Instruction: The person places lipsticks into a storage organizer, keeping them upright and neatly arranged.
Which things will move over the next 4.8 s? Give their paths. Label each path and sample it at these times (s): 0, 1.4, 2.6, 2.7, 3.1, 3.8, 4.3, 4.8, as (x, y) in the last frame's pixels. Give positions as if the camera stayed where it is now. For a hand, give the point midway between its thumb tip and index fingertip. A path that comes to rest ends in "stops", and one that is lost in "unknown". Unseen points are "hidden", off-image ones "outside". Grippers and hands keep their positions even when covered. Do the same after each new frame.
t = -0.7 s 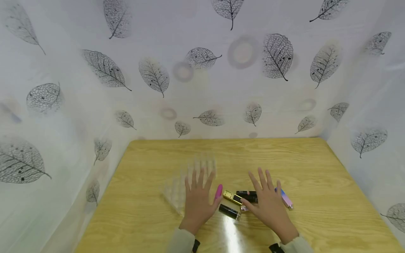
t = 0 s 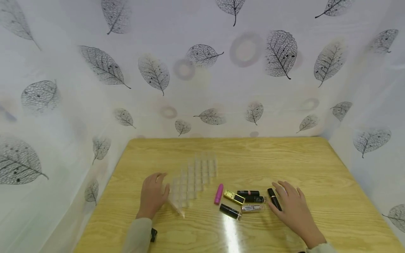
right hand: (270, 195) (285, 198) (287, 193) stops

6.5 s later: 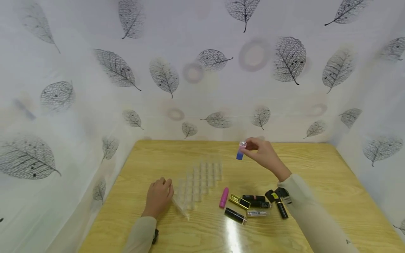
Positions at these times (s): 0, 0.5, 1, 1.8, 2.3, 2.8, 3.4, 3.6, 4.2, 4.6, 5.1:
blue and pink gradient lipstick: (241, 151) (221, 155) (218, 157) (218, 167) stops
black lipstick with thin gold band: (282, 207) (282, 207) (282, 207) (282, 207) (282, 207) (282, 207) (282, 207) (282, 207) (280, 205) (279, 202) (275, 179)
right hand: (241, 149) (219, 153) (216, 156) (218, 161) (222, 162) (239, 171) (274, 193) (277, 198) (277, 204) (277, 203) (273, 178)

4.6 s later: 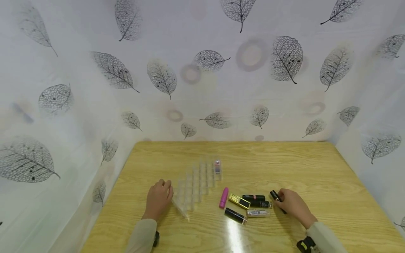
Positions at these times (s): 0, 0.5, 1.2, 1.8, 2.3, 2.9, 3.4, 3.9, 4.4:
black lipstick with thin gold band: (278, 201) (274, 178) (261, 169) (253, 170) (248, 172) (246, 175) (243, 181) (241, 184) (242, 181)
left hand: (170, 187) (170, 187) (171, 187) (179, 177) (231, 181) (241, 185) (234, 177) (242, 175) (201, 169)
right hand: (276, 202) (272, 177) (259, 168) (254, 169) (249, 171) (246, 175) (246, 183) (241, 184) (242, 182)

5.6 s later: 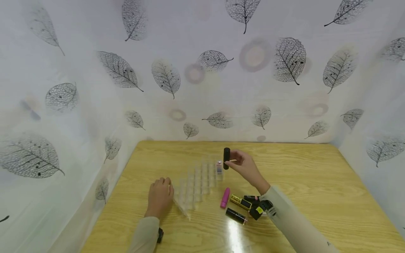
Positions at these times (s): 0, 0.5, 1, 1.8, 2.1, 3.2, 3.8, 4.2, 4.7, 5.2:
black lipstick with thin gold band: (227, 158) (216, 152) (213, 155) (213, 165) stops
right hand: (225, 159) (216, 153) (211, 156) (212, 160) (213, 159) (245, 174) (259, 195) (255, 197) stops

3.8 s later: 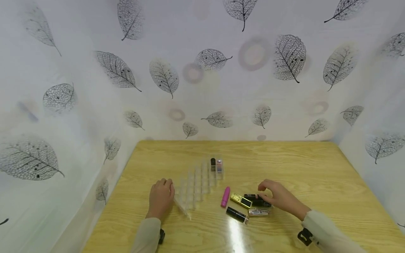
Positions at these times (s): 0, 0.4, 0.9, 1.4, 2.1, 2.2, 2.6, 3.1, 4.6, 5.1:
black lipstick with pink band: (255, 197) (255, 197) (255, 197) (254, 195) (255, 174) (255, 171) (257, 159) (256, 160) (246, 171) (245, 169)
left hand: (172, 185) (172, 185) (172, 185) (172, 185) (171, 185) (171, 185) (172, 185) (171, 185) (247, 164) (247, 164)
right hand: (259, 194) (256, 197) (254, 197) (253, 198) (254, 176) (254, 172) (258, 160) (256, 161) (247, 172) (245, 175)

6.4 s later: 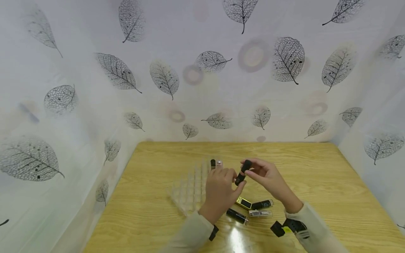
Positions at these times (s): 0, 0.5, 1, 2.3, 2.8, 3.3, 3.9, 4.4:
black lipstick with pink band: (243, 173) (243, 172) (243, 164) (205, 158) (206, 166) stops
left hand: (240, 182) (241, 182) (191, 176) (173, 186) stops
right hand: (244, 168) (243, 167) (243, 159) (203, 155) (205, 158) (214, 157) (238, 180) (257, 199)

